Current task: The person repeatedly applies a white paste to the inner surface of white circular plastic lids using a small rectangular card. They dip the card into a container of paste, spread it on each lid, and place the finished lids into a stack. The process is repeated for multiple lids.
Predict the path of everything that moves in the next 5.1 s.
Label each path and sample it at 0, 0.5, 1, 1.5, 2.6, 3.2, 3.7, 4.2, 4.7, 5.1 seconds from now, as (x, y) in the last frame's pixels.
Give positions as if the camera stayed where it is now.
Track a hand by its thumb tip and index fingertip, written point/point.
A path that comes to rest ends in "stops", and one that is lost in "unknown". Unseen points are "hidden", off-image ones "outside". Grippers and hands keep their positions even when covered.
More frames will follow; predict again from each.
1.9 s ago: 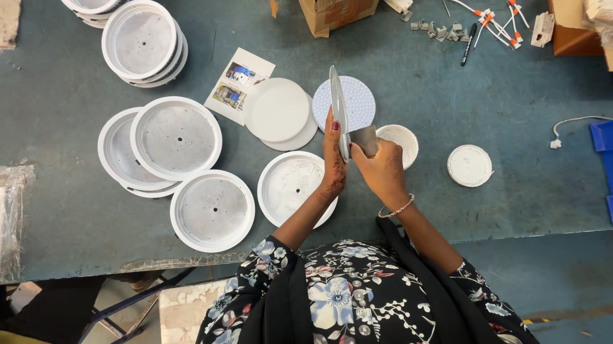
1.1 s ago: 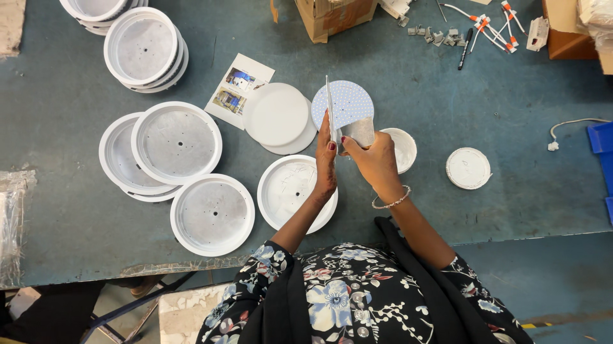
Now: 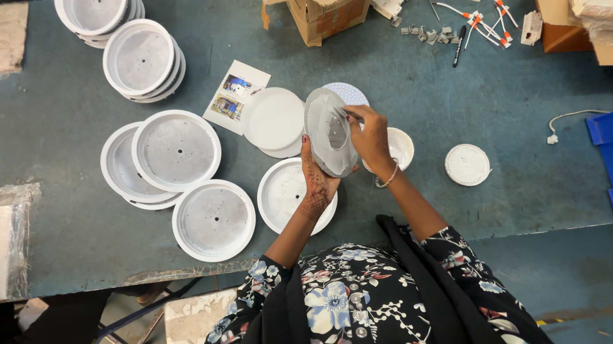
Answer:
small rectangular scraper card: (352, 117) (357, 131) (350, 153) (350, 156) (343, 126) (362, 166) (343, 158) (341, 137) (320, 146) (352, 115)
round LED board with metal back: (330, 133) (325, 129) (326, 125) (331, 128) (342, 141) (330, 142) (315, 124) (314, 125) (322, 131) (330, 145)
left hand: (303, 141)/(328, 132) (298, 138)/(322, 128) (299, 132)/(322, 118) (302, 130)/(326, 118) (319, 136)/(343, 132) (292, 132)/(332, 126) (293, 132)/(316, 120) (289, 131)/(319, 120) (292, 132)/(326, 124) (292, 141)/(326, 134)
right hand: (349, 116)/(344, 106) (353, 134)/(346, 126) (349, 154)/(344, 144) (352, 155)/(348, 146) (346, 130)/(340, 119) (365, 168)/(355, 158) (335, 161)/(335, 152) (335, 141)/(339, 140) (327, 150)/(316, 139) (352, 116)/(342, 108)

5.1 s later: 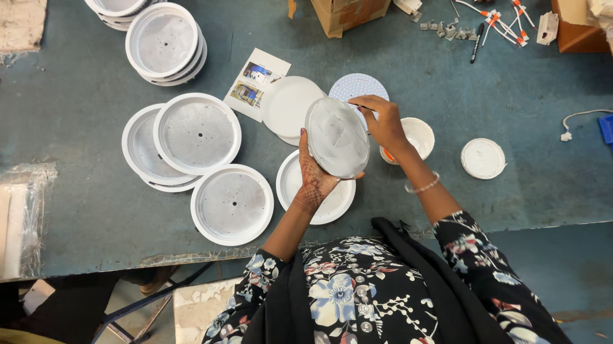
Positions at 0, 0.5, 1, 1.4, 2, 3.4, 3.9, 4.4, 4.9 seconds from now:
small rectangular scraper card: (361, 107) (351, 153) (328, 157) (403, 135) (434, 113) (490, 125) (502, 162) (429, 157) (423, 152)
round LED board with metal back: (337, 138) (322, 137) (319, 131) (304, 145) (308, 182) (115, 249) (111, 140) stops
white circular lid housing: (315, 185) (315, 185) (315, 185) (315, 185) (315, 185) (104, 257) (115, 137) stops
white circular lid housing: (232, 204) (232, 204) (232, 204) (232, 204) (232, 204) (232, 204) (232, 204) (277, 209) (316, 175)
left hand: (300, 132)/(334, 126) (280, 129)/(317, 122) (279, 127)/(313, 116) (310, 161)/(306, 135) (335, 206)/(319, 181) (137, 258)/(130, 265) (175, 203)/(167, 211) (233, 219)/(237, 219) (281, 202)/(279, 199)
right hand: (362, 109)/(351, 100) (366, 160)/(348, 147) (336, 171)/(327, 154) (406, 140)/(404, 146) (438, 113)/(431, 114) (484, 112)/(486, 110) (511, 165)/(512, 157) (432, 159)/(428, 154) (422, 156)/(420, 144)

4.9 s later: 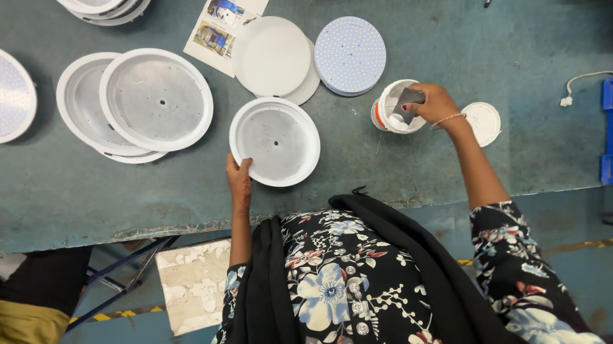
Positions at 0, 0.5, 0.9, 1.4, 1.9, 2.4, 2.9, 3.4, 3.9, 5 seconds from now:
small rectangular scraper card: (408, 104) (412, 97) (430, 98) (335, 108) (321, 125) (325, 95) (304, 108) (314, 149) (333, 136) (324, 151)
white circular lid housing: (275, 141) (289, 138) (292, 139) (305, 128) (296, 130) (303, 127) (306, 124) (303, 124) (309, 127) (300, 130)
left hand: (249, 159)/(246, 154) (255, 147)/(249, 144) (253, 137)/(250, 152) (271, 105)/(268, 127) (272, 104)/(268, 123) (292, 104)/(285, 120) (294, 94)/(285, 109) (280, 87)/(270, 108) (293, 89)/(287, 108) (285, 104)/(282, 121)
right hand: (406, 109)/(406, 94) (409, 99)/(414, 82) (430, 96)/(439, 89) (338, 113)/(332, 100) (326, 130)/(326, 126) (322, 95)/(326, 92) (307, 114)/(300, 102) (330, 156)/(310, 147) (333, 140)/(329, 130) (327, 153)/(320, 145)

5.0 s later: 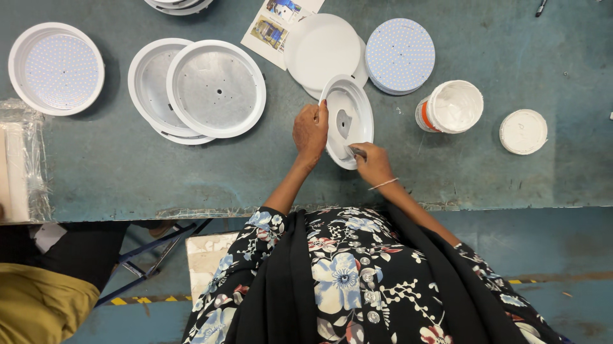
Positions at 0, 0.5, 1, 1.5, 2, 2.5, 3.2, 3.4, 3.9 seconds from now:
small rectangular scraper card: (356, 152) (359, 120) (361, 88) (367, 109) (337, 114) (356, 131) (365, 115) (355, 104) (358, 101)
white circular lid housing: (346, 121) (347, 121) (350, 120) (349, 124) (349, 125) (351, 126) (348, 123) (344, 119) (336, 114)
left hand: (324, 103)/(320, 119) (326, 102)/(322, 120) (331, 105)/(325, 121) (325, 105)/(320, 121) (322, 104)/(316, 120) (321, 104)/(316, 118) (321, 101)/(317, 117) (315, 98)/(313, 111) (303, 92)/(307, 104)
right hand: (360, 154)/(353, 146) (359, 120)/(359, 113) (353, 91)/(362, 92) (364, 108)/(370, 111) (335, 116)/(332, 108) (362, 136)/(355, 129) (366, 117)/(359, 111) (355, 104)/(348, 99) (353, 99)/(348, 94)

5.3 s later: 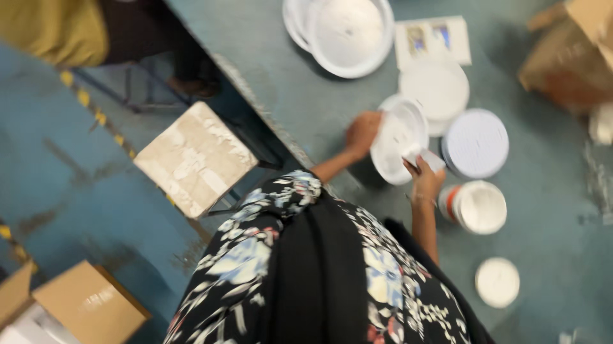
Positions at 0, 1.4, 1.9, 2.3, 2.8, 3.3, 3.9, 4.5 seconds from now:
small rectangular scraper card: (424, 161) (422, 165) (409, 151) (423, 140) (394, 150) (397, 133) (421, 156) (393, 160)
white circular lid housing: (398, 140) (401, 155) (403, 147) (399, 151) (403, 143) (395, 147) (395, 142) (394, 142)
left hand: (382, 114)/(381, 119) (404, 123)/(393, 131) (403, 121)/(392, 128) (403, 125)/(394, 129) (402, 115)/(391, 123) (398, 110)/(388, 118) (393, 104)/(382, 114) (390, 104)/(380, 111)
right hand: (420, 159)/(424, 154) (420, 162)/(423, 160) (406, 155)/(410, 147) (417, 139)/(423, 144) (394, 155)/(396, 143) (396, 135)/(397, 122) (418, 156)/(421, 147) (393, 163)/(397, 158)

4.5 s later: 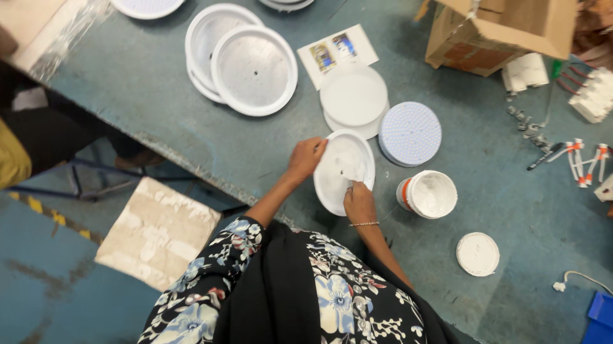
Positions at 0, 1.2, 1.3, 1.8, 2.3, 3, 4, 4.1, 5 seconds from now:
small rectangular scraper card: (350, 187) (424, 220) (437, 220) (443, 198) (446, 193) (465, 196) (433, 146) (432, 141) (429, 177)
white circular lid housing: (344, 172) (330, 201) stops
round LED board with metal back: (411, 133) (411, 133) (429, 182) (396, 138) (392, 121) (358, 126) (320, 213) (324, 207) (345, 168)
round LED board with metal back: hidden hidden hidden hidden (380, 102) (354, 114) stops
left hand: (325, 142)/(320, 149) (409, 203)/(438, 170) (393, 199)/(424, 173) (415, 135)/(434, 119) (413, 119)/(435, 107) (396, 113)/(401, 89) (318, 134)/(368, 136) (317, 134)/(368, 139) (279, 144)/(331, 131)
right hand: (350, 191)/(352, 184) (426, 224)/(435, 220) (435, 222)/(436, 219) (439, 200)/(438, 197) (445, 197)/(446, 191) (462, 192)/(461, 181) (434, 149)/(423, 136) (433, 146)/(424, 134) (428, 178)/(434, 176)

